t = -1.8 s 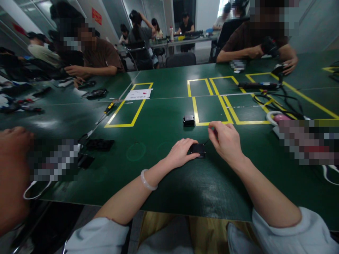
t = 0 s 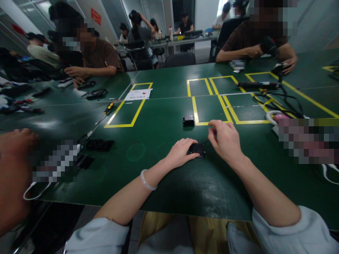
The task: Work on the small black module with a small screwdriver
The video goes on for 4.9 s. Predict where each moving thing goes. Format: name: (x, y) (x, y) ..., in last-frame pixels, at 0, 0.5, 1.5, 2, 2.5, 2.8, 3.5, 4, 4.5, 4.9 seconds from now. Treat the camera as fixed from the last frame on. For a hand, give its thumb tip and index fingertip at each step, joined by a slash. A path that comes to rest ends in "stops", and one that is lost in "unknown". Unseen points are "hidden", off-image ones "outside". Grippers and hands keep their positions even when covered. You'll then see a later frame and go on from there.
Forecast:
right hand: (210, 130)/(207, 126) (210, 129)/(207, 127) (209, 130)/(205, 129) (212, 129)/(202, 128) (211, 129)/(200, 128) (208, 129)/(204, 130) (205, 129)/(208, 128) (208, 128)/(205, 125) stops

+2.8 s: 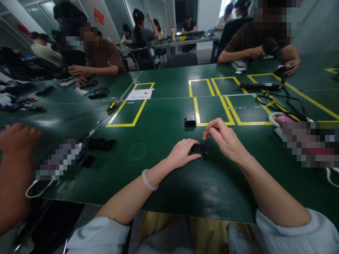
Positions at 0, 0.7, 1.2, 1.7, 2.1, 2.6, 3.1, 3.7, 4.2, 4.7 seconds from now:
right hand: (210, 130)/(206, 131) (207, 130)/(211, 128) (210, 129)/(207, 126) (212, 129)/(208, 124) (211, 128)/(207, 126) (209, 130)/(204, 127) (210, 130)/(208, 126) (210, 130)/(207, 127) (209, 132)/(205, 128) (210, 132)/(209, 128)

